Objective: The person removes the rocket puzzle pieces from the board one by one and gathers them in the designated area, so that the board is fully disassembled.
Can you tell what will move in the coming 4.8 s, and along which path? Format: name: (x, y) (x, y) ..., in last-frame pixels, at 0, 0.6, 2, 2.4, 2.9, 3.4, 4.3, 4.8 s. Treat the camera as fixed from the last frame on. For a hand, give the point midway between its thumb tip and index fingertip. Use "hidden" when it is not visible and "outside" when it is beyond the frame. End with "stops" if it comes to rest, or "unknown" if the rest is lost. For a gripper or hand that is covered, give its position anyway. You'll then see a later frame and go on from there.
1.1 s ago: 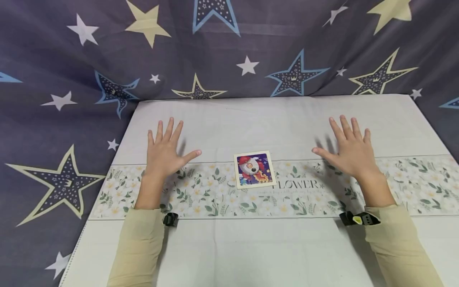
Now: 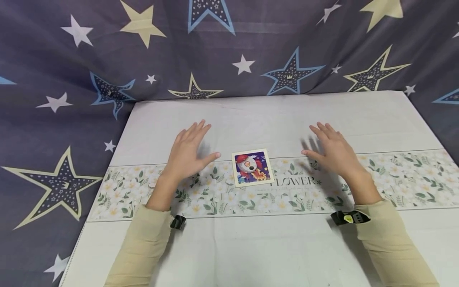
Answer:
left hand: (211, 139) (231, 159) unknown
right hand: (302, 138) (282, 153) (253, 173) (254, 173) unknown

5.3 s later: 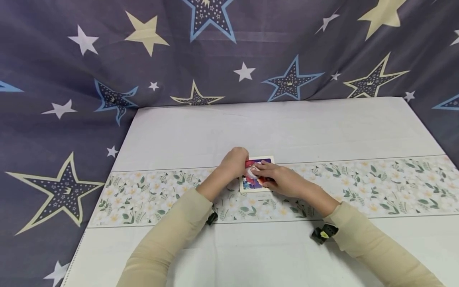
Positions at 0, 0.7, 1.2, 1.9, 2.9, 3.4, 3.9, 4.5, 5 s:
red corner puzzle piece: (247, 163) (247, 163) (247, 163) (248, 163) (248, 163) (248, 163) (248, 163) (240, 167) (229, 164)
left hand: (242, 168) (242, 165) (243, 165) (243, 163) (243, 163) (244, 161) (245, 161) (234, 164) (223, 160)

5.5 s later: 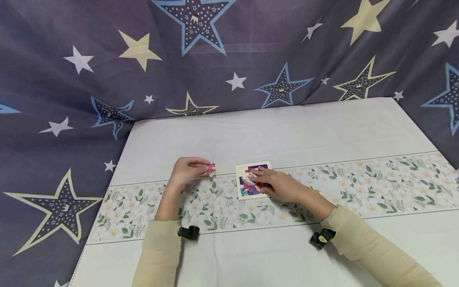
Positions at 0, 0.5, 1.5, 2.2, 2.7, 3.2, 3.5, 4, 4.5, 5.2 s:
red corner puzzle piece: (211, 168) (194, 167) (185, 173) stops
left hand: (204, 165) (188, 163) (178, 167) (177, 169) (176, 169) (177, 169) (176, 169) (186, 163) (219, 163) (241, 170)

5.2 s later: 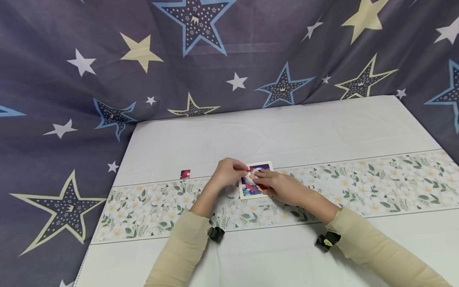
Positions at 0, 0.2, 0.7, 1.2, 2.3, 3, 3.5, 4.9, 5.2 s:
purple and white puzzle piece with red tab: (255, 168) (255, 168) (255, 168) (255, 168) (255, 168) (255, 168) (255, 168) (255, 166) (250, 158)
left hand: (243, 170) (245, 171) (245, 170) (244, 169) (245, 168) (248, 166) (247, 166) (246, 164) (241, 156)

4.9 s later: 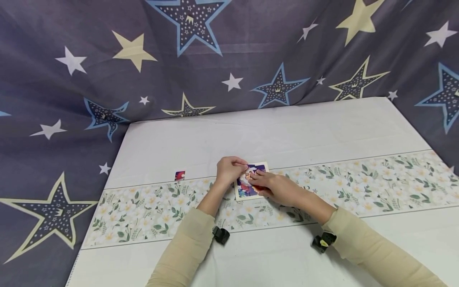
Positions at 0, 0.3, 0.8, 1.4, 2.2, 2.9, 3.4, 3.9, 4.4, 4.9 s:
purple and white puzzle piece with red tab: (251, 167) (245, 159) (235, 161) (216, 166) (202, 171) stops
left hand: (242, 165) (236, 157) (226, 158) (207, 163) (193, 169) (193, 169) (193, 169) (195, 167) (220, 162) (246, 169)

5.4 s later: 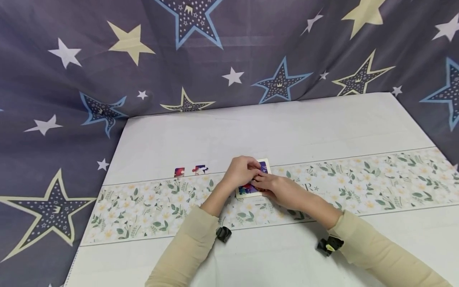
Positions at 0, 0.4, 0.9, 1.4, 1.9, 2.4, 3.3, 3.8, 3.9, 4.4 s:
purple corner puzzle piece: (263, 166) (263, 166) (263, 166) (263, 166) (263, 164) (260, 161) (240, 161) (225, 161) (224, 162) (221, 165)
left hand: (255, 169) (253, 162) (253, 163) (254, 161) (254, 162) (251, 158) (231, 157) (217, 156) (216, 158) (214, 161)

